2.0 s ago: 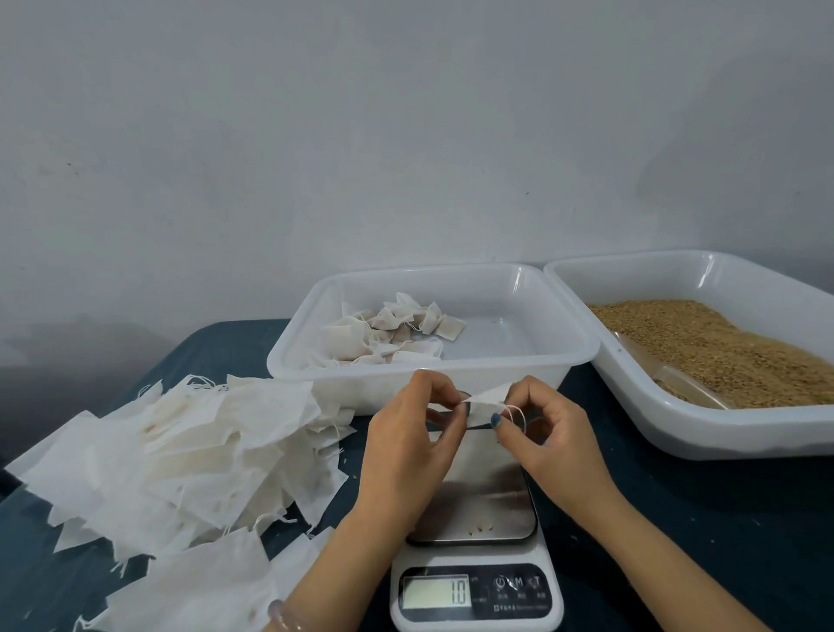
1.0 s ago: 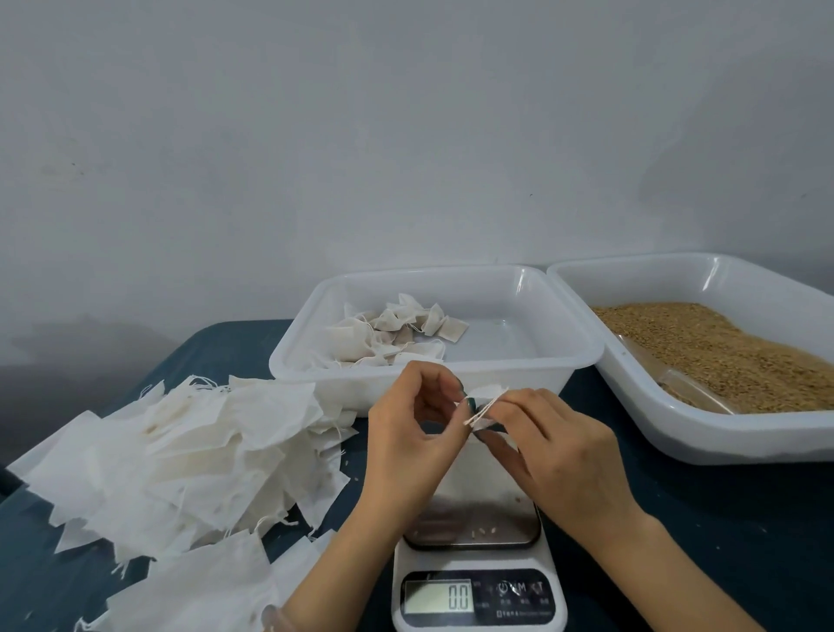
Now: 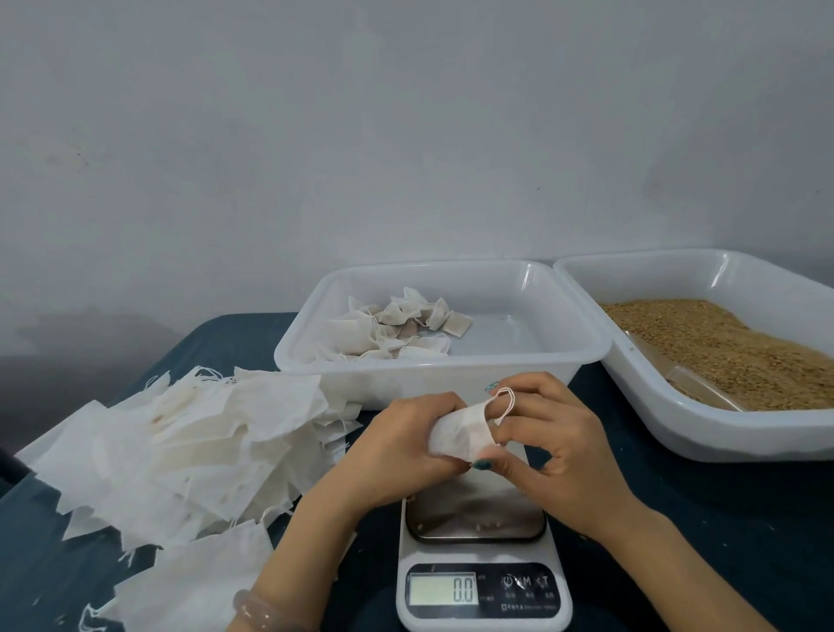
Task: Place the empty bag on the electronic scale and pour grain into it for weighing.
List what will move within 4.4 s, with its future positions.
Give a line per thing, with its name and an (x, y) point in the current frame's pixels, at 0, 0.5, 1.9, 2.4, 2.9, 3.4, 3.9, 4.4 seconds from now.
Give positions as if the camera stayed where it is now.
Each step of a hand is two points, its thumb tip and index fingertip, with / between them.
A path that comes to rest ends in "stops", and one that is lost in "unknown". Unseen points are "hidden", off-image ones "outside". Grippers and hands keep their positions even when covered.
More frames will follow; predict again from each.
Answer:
white drawstring bag: (459, 434) (449, 420) (452, 428) (455, 426) (435, 403) (424, 403) (431, 414) (434, 421)
clear plastic scoop: (672, 370) (672, 370) (678, 350) (664, 355) (635, 284) (521, 362) (510, 376) (500, 372)
left hand: (476, 454)/(473, 439) (458, 436)/(447, 429) (456, 445)/(450, 436) (463, 446)/(455, 438) (455, 423)/(445, 403) (443, 421)/(434, 399) (452, 430)/(439, 409) (474, 432)/(456, 407)
right hand: (472, 441)/(483, 440) (579, 348)/(571, 336) (714, 365)/(710, 367) (672, 362)/(680, 381) (656, 305)/(664, 314) (579, 362)/(563, 339) (565, 347)/(538, 327) (548, 324)/(516, 308)

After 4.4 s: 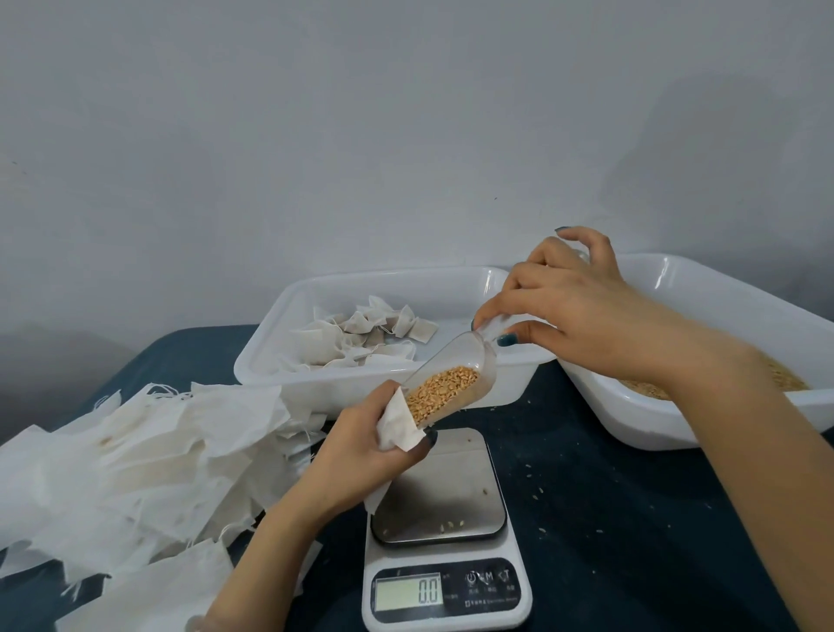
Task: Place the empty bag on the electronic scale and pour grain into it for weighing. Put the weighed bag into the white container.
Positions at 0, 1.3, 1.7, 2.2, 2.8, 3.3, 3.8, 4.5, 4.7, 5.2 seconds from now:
white drawstring bag: (396, 427) (371, 413) (375, 426) (426, 444) (407, 459) (405, 458) (405, 372) (343, 352) (328, 347) (328, 347)
clear plastic scoop: (455, 375) (457, 368) (572, 299) (604, 353) (618, 365) stops
left hand: (434, 435)/(418, 412) (406, 406)/(406, 401) (394, 381)/(418, 396) (407, 408)/(439, 399) (397, 402)/(402, 393) (393, 410)/(379, 423) (368, 349)/(402, 343) (327, 345)/(320, 364) (313, 335)/(308, 333) (251, 423)/(235, 408)
right hand: (502, 327)/(472, 313) (530, 356)/(502, 337) (632, 310)/(627, 294) (628, 353)/(638, 353) (465, 402)/(481, 432) (473, 407)/(488, 437) stops

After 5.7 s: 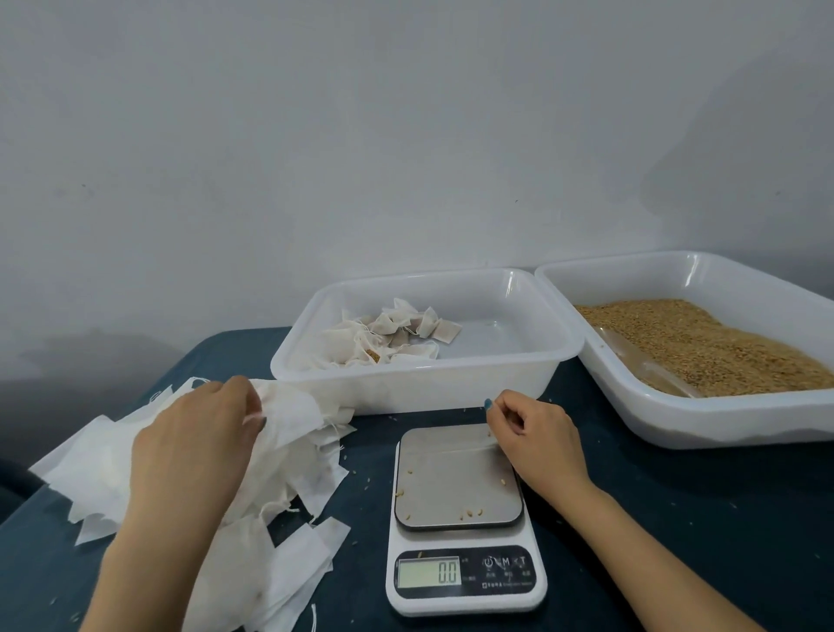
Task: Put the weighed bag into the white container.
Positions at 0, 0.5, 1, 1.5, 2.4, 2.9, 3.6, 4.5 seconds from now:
white drawstring bag: (250, 401) (294, 372) (430, 371) (463, 410) (454, 391) (457, 410) (453, 422) (427, 394)
clear plastic scoop: (640, 362) (640, 362) (640, 362) (640, 362) (640, 362) (640, 362) (640, 362) (617, 351)
left hand: (251, 409)/(246, 408) (280, 370)/(265, 383) (398, 349)/(403, 342) (438, 387)/(441, 384) (423, 377)/(432, 387) (495, 443)/(475, 380) (481, 438)/(478, 413) (440, 403)/(433, 387)
right hand: (491, 404)/(506, 433) (489, 405)/(505, 433) (487, 390)/(486, 420) (482, 393)/(473, 394) (475, 394)/(472, 399) (478, 394)/(472, 392) (480, 407)/(472, 399) (624, 339)/(651, 338)

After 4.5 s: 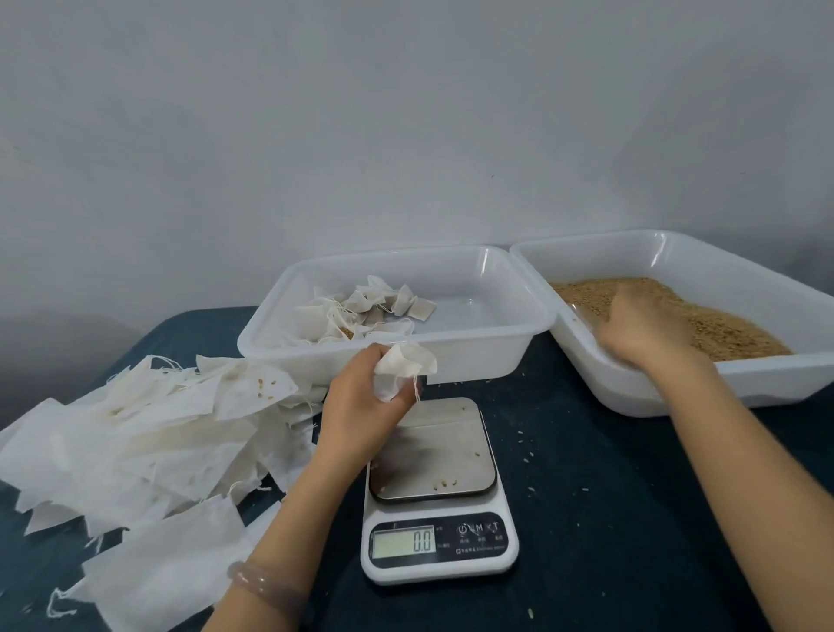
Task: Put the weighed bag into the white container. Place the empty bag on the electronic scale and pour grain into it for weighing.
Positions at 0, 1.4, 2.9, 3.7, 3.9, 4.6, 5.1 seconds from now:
white drawstring bag: (401, 369) (403, 372) (391, 377) (393, 383) (395, 382) (376, 386) (378, 396)
clear plastic scoop: (588, 324) (604, 327) (454, 345) (446, 327) (450, 319) (495, 286) (613, 319)
left hand: (415, 377)/(408, 361) (421, 383)/(413, 369) (411, 389)/(396, 365) (428, 391)/(417, 371) (431, 389)/(417, 380) (382, 350)/(398, 371) (374, 353)/(400, 373)
right hand: (595, 313)/(621, 311) (615, 324)/(625, 354) (530, 309)/(501, 303) (515, 257)/(487, 247) (522, 246)/(493, 236) (578, 297)/(548, 292) (659, 320)/(661, 321)

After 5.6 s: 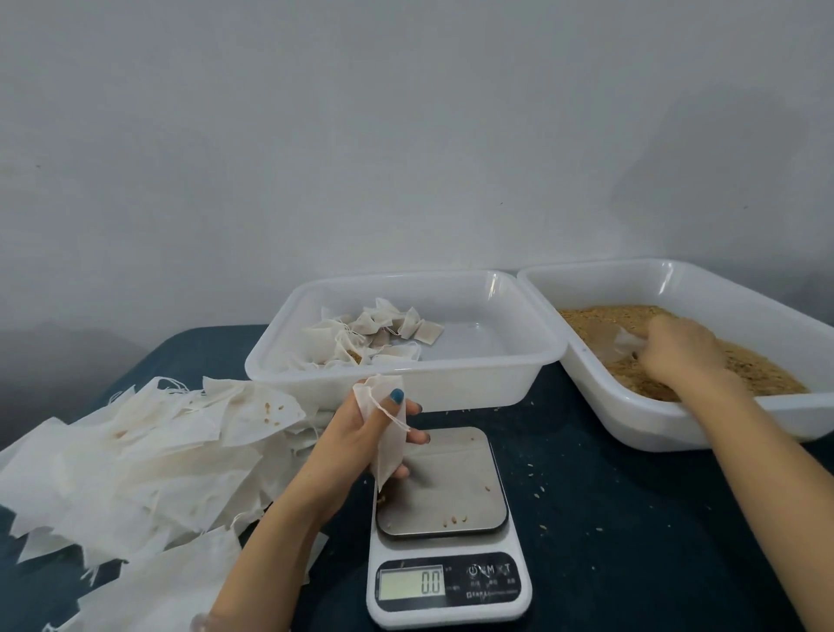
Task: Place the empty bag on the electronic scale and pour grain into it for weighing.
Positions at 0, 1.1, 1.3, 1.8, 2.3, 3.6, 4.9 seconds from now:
white drawstring bag: (388, 430) (397, 412) (405, 419) (397, 413) (388, 417) (428, 449) (434, 439)
clear plastic scoop: (612, 343) (477, 384) (478, 385) (455, 364) (491, 346) (614, 366) (614, 366)
left hand: (400, 391)/(405, 395) (409, 426)/(405, 412) (418, 434)/(407, 407) (420, 422)/(415, 404) (411, 394)/(414, 399) (414, 402)/(419, 389) (429, 402)/(437, 401)
right hand: (659, 349)/(652, 353) (573, 362)/(530, 353) (564, 349)/(522, 343) (534, 291)/(501, 280) (590, 325)/(551, 321) (460, 388)/(471, 418) (475, 410)/(497, 443)

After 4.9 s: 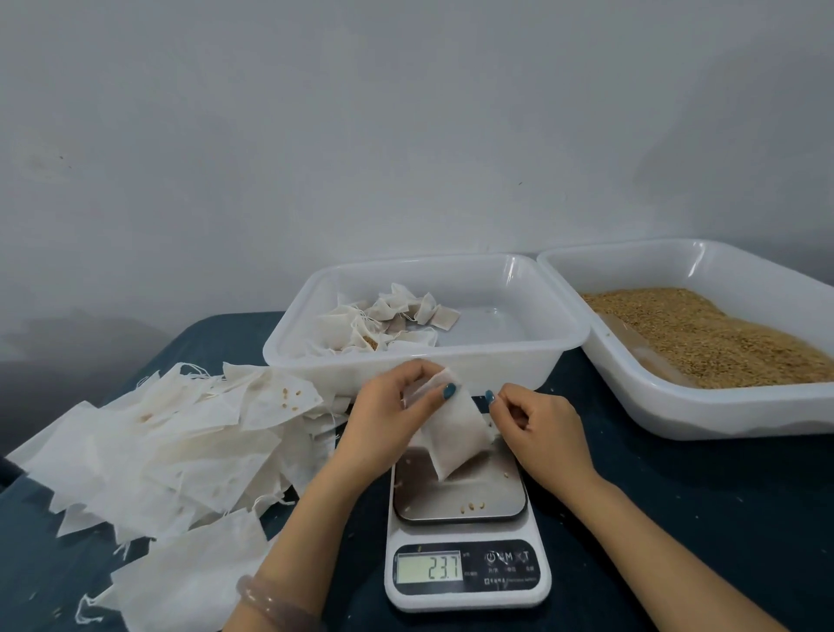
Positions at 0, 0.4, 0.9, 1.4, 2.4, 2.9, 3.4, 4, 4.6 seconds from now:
white drawstring bag: (451, 425) (409, 316) (406, 339) (404, 341) (404, 341) (404, 341) (404, 341) hidden hidden
white drawstring bag: hidden hidden hidden hidden (241, 379) (242, 361) (321, 350) (446, 363) (440, 373)
left hand: (446, 388)/(454, 387) (390, 288)/(421, 283) (379, 336)/(403, 334) (264, 372)/(252, 377) (225, 372)/(218, 367) (228, 317)/(210, 329) (278, 317)/(274, 307) (438, 380)/(432, 350) (487, 400)/(468, 379)
right hand: (493, 397)/(516, 430) (493, 398)/(516, 429) (493, 396)/(518, 430) (493, 397)/(513, 428) (492, 398)/(514, 430) (492, 398)/(515, 431) (496, 391)/(514, 426) (461, 406)/(461, 408) (480, 398)/(482, 402)

